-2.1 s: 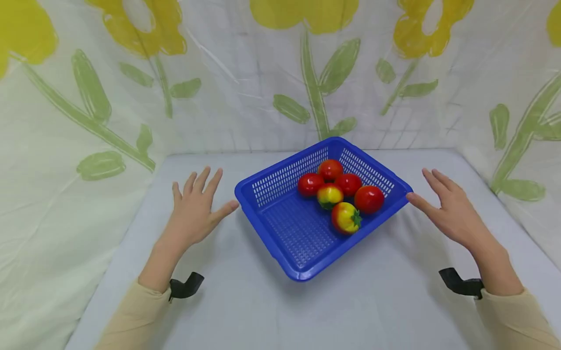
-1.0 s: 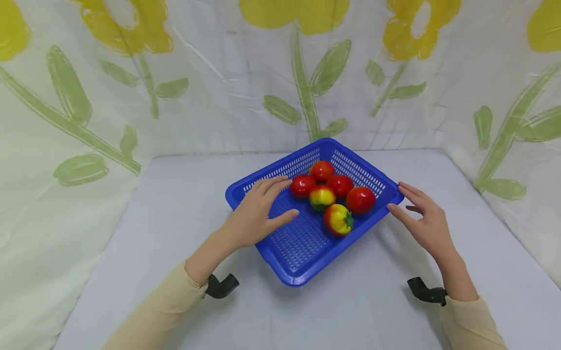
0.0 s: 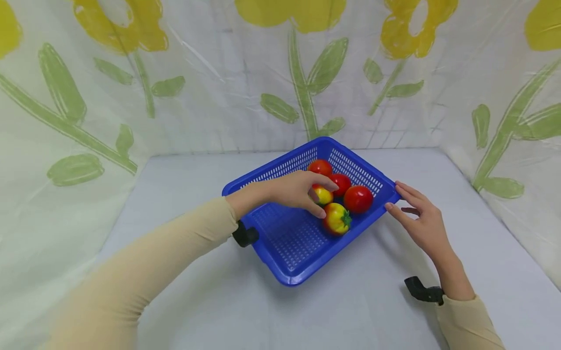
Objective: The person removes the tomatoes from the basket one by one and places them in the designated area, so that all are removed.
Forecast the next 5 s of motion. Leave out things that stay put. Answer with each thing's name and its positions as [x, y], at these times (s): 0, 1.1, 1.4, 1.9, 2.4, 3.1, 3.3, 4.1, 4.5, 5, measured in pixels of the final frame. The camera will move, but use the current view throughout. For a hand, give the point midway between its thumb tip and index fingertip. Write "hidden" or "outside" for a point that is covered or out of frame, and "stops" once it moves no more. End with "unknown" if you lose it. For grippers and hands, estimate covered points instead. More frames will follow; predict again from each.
yellow-red tomato with green stem: [337, 220] [335, 220] [334, 221] [333, 222] [332, 223] [331, 224] [331, 225] [328, 225] [325, 213] [278, 184]
left hand: [328, 206] [327, 211] [325, 213] [325, 216] [325, 219] [327, 221] [326, 222] [324, 222] [319, 211] [269, 185]

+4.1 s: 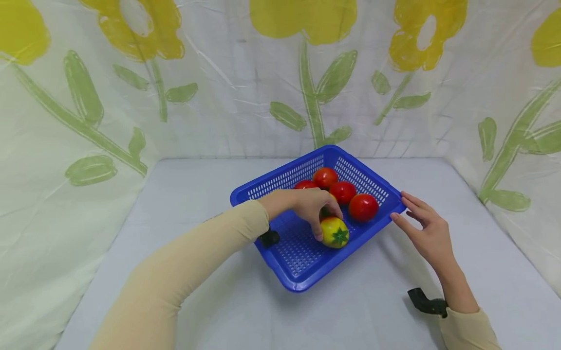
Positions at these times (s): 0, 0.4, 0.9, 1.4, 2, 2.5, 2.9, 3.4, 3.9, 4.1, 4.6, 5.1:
yellow-red tomato with green stem: [334, 232] [331, 220] [286, 191] [211, 188] [201, 203] [209, 211] [207, 213] [208, 214] [205, 213] [208, 213] stops
left hand: [329, 229] [325, 218] [277, 191] [202, 188] [193, 205] [202, 213] stops

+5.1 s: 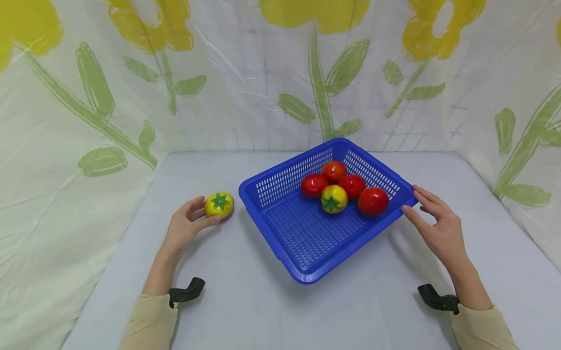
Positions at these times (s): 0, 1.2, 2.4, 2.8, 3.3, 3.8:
left hand: [207, 207] [195, 199] [250, 174] [302, 162] [337, 171] [338, 181]

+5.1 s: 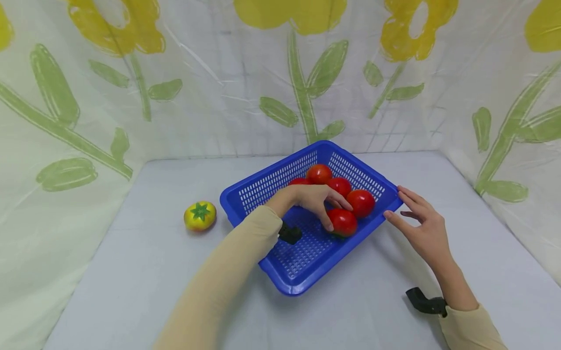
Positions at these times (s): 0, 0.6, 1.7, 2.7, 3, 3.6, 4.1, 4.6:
yellow-red tomato with green stem: [342, 223] [340, 224] [341, 215] [341, 208] [339, 207] [343, 204] [337, 195] [289, 182]
left hand: [339, 220] [337, 221] [339, 214] [341, 209] [341, 207] [344, 202] [340, 194] [289, 180]

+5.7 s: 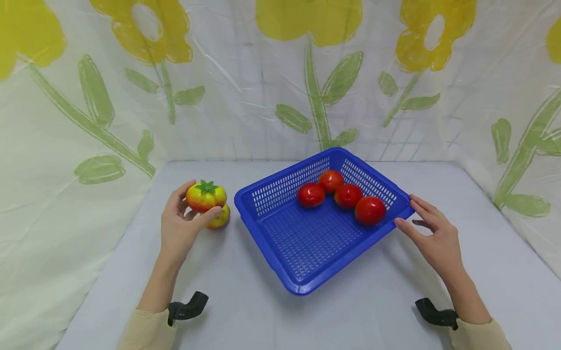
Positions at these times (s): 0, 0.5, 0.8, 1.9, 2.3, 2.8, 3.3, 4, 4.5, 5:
yellow-red tomato with green stem: [206, 196] [172, 208] [175, 216] [181, 218] stops
left hand: [202, 193] [165, 206] [169, 213] [175, 216] [175, 216] [175, 217] [175, 216] [176, 217] [176, 214] [180, 210]

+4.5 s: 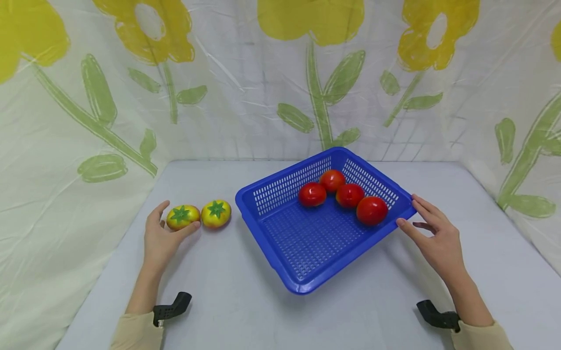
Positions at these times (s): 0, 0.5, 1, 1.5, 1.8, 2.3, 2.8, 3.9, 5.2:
left hand: [178, 212] [181, 208] [188, 208] [229, 199] [264, 185] [314, 182] [354, 181] [369, 198] [363, 215]

